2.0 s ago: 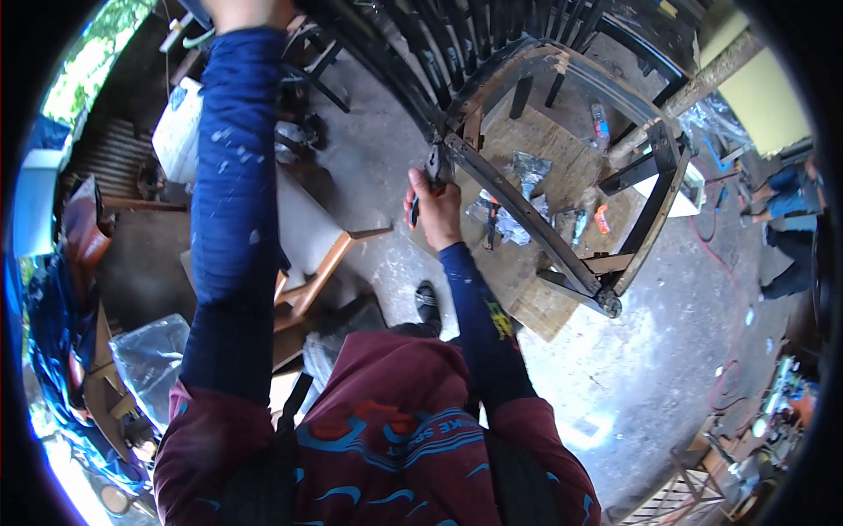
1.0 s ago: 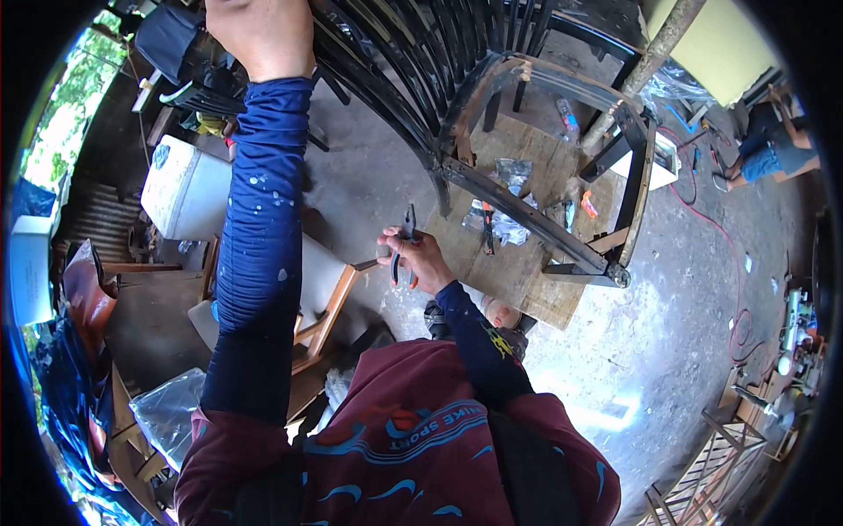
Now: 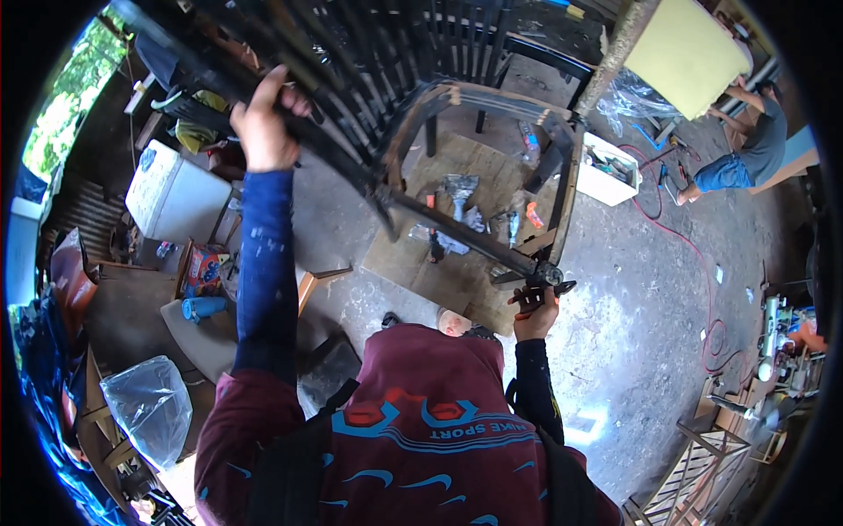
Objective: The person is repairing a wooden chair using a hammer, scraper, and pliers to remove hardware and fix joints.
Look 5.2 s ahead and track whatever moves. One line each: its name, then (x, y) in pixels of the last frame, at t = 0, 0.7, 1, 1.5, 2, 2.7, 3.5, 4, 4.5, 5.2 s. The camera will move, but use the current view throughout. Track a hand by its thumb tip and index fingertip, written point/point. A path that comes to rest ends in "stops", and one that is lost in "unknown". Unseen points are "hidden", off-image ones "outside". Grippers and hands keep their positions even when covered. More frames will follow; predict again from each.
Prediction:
black wooden chair frame without seat: (406, 118) (420, 158) (411, 149) (405, 158) (443, 174) (460, 180) (473, 219) (464, 251) (468, 244) (472, 236)
pliers with orange and black handles: (543, 295) (621, 173) (616, 174) (610, 165) (559, 158) (574, 191) (571, 234) (568, 256) (502, 331) (518, 296)
left hand: (278, 71)/(281, 76) outside outside (293, 15)/(288, 19) (391, 20)/(372, 33) (230, 43)/(235, 20) (266, 113)/(199, 72) (241, 109)/(222, 84) (234, 62)/(232, 44) (222, 65)/(232, 38)
right hand: (552, 283)/(541, 279) (614, 154)/(613, 163) (609, 149)/(606, 159) (601, 135)/(603, 145) (570, 128)/(559, 144) (587, 156)/(577, 168) (582, 173)/(570, 167) (571, 241)/(566, 241) (503, 322)/(495, 323) (515, 285)/(512, 283)

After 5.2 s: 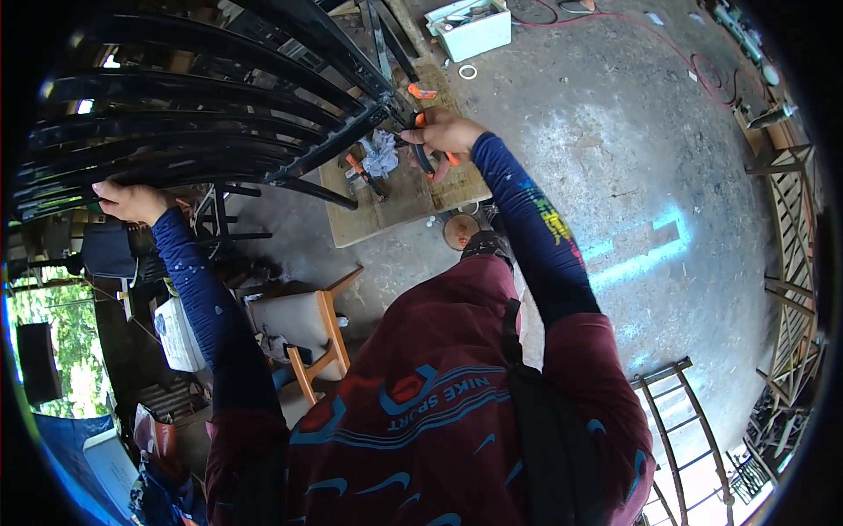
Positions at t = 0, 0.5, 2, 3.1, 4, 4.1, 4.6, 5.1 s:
black wooden chair frame without seat: (332, 134) (335, 139) (331, 145) (320, 158) (318, 136) stops
pliers with orange and black handles: (421, 139) (434, 124) (448, 114) (530, 87) stops
left hand: (98, 181)/(102, 174) (98, 187)/(110, 170) (177, 211)/(167, 221) (390, 141)/(374, 163) (360, 118)/(361, 141) (361, 116)/(361, 139) (365, 123)/(353, 140) (368, 125)/(351, 140)
right hand: (401, 132)/(409, 137) (419, 111)/(422, 151) (434, 114)/(438, 121) (530, 93)/(530, 93) (529, 91)/(532, 92) (529, 93)/(531, 93) (526, 97)/(530, 97) (525, 89)/(533, 92)

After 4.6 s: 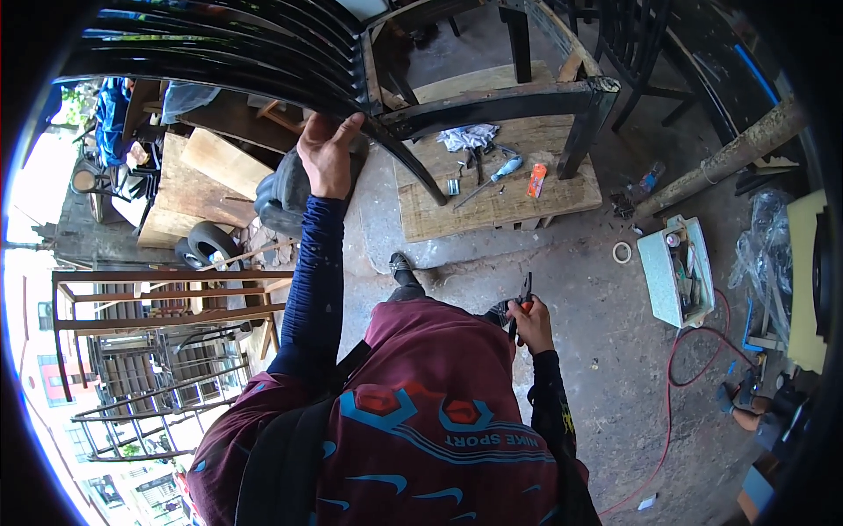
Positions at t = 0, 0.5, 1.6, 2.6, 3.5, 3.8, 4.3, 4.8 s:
black wooden chair frame without seat: (373, 74) (375, 76) (374, 75) (416, 78) (368, 59) (399, 101) (391, 100) (386, 104)
pliers with orange and black handles: (523, 302) (527, 304) (510, 300) (479, 301) (440, 327) (436, 321) (465, 190) (452, 172)
left hand: (359, 115)/(347, 108) (382, 116)/(351, 106) (387, 130)/(347, 106) (434, 206)/(442, 192) (241, 37)/(321, 10) (255, 16)/(345, 34) (244, 31)/(327, 24) (231, 19)/(321, 11)
right hand: (512, 301)/(518, 307) (518, 302)/(520, 311) (503, 297)/(502, 305) (466, 303)/(475, 298) (424, 331)/(438, 321) (421, 326)/(434, 314) (441, 177)/(467, 170) (431, 153)/(451, 153)

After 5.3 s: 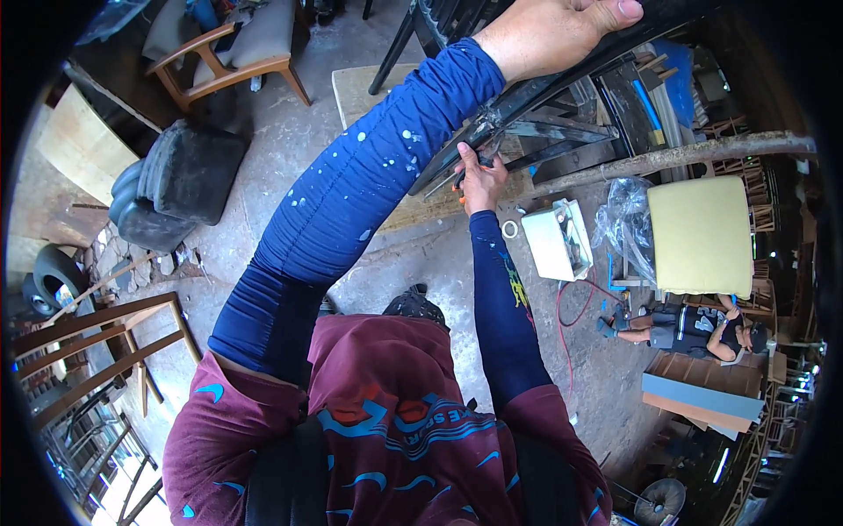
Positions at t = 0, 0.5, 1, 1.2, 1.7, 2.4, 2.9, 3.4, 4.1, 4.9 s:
black wooden chair frame without seat: (507, 95) (508, 101) (513, 98) (516, 101) (511, 104) (526, 88) (433, 60) (453, 56) (453, 43) (466, 47)
pliers with orange and black handles: (477, 163) (479, 164) (478, 163) (480, 163) (480, 165) (601, 171) (592, 82) (582, 84) (577, 87) (565, 90)
left hand: (637, 1)/(611, 31) (635, 5)/(614, 25) (642, 13)/(617, 35) (639, 15)/(619, 31) (652, 36)/(579, 16) (624, 12)/(608, 27) (559, 21)/(547, 20) (538, 20)/(539, 13) (536, 18)/(530, 12) unknown
right hand: (460, 142)/(470, 146) (461, 143)/(469, 149) (459, 144)/(466, 152) (462, 144)/(468, 150) (461, 146)/(467, 154) (592, 153)/(596, 153) (578, 78)/(585, 78) (569, 83)/(566, 88) (567, 86)/(568, 93) (560, 87)/(554, 93)

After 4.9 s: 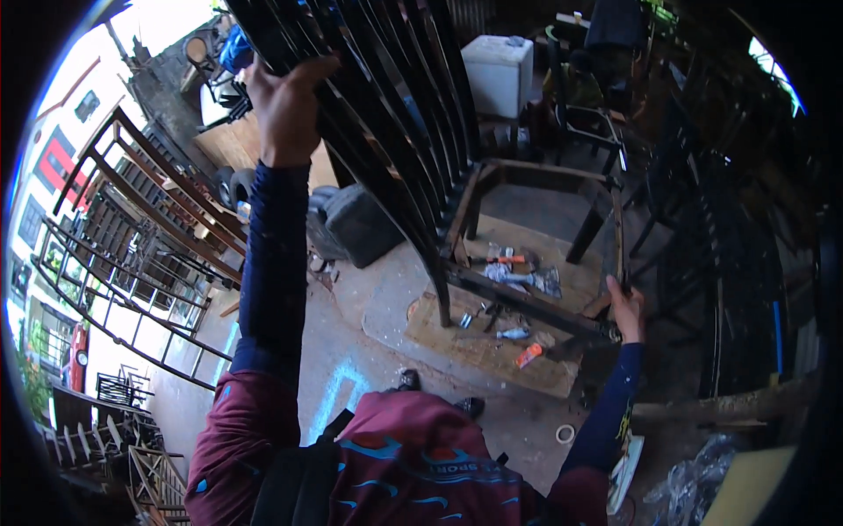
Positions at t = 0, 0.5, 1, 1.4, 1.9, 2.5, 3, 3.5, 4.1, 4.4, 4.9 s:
black wooden chair frame without seat: (461, 210) (501, 199) (497, 199) (492, 198) (504, 203) (513, 208) (513, 205) (514, 207) (508, 202) (483, 198) (412, 187)
pliers with orange and black handles: (627, 289) (611, 355) (608, 355) (605, 347) (605, 351) (603, 355) (604, 353) (608, 355) (539, 413) (512, 431) (406, 399)
left hand: (334, 60)/(323, 41) (387, 22)/(387, 28) (363, 12)/(367, 16) (353, 11)/(353, 14) (346, 10)/(351, 9) (332, 17)/(339, 10) (316, 11)/outside (328, 12)/outside unknown
right hand: (610, 281)/(622, 293) (595, 336)/(604, 342) (598, 336)/(600, 337) (594, 334)/(597, 337) (595, 339)/(598, 343) (590, 341)/(597, 340) (592, 340)/(600, 338) (594, 340)/(601, 338) (622, 363)/(618, 361) (520, 421)/(518, 418) (394, 393)/(399, 390)

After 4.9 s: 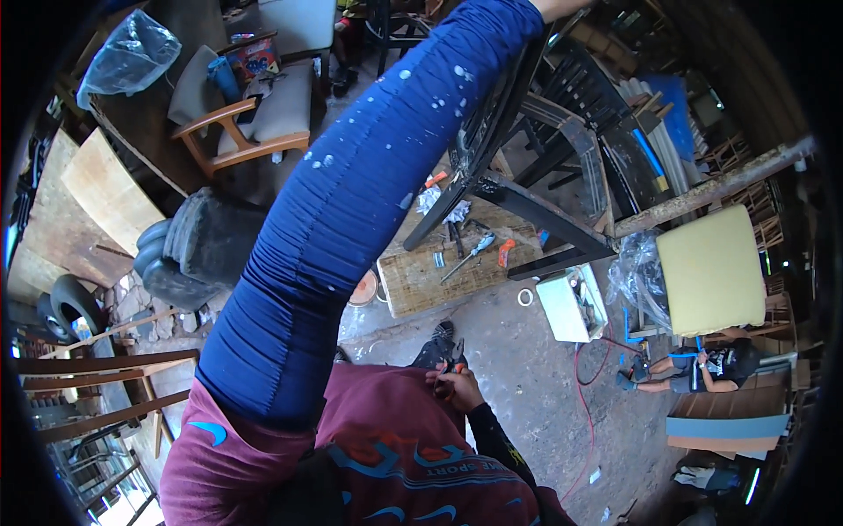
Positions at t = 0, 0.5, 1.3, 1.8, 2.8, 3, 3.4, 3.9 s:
black wooden chair frame without seat: (494, 131) (487, 136) (496, 140) (511, 136) (488, 119) (494, 121) (519, 121) (495, 121)
pliers with orange and black handles: (454, 366) (439, 367) (415, 341) (442, 282) (457, 229) (468, 218) (480, 221) (477, 221)
right hand: (440, 371)/(437, 365) (432, 359)/(427, 362) (404, 345)/(407, 353) (431, 289)/(431, 297) (462, 239)/(440, 239) (474, 222)/(454, 238) (485, 218)/(464, 231) (473, 219)/(474, 241)

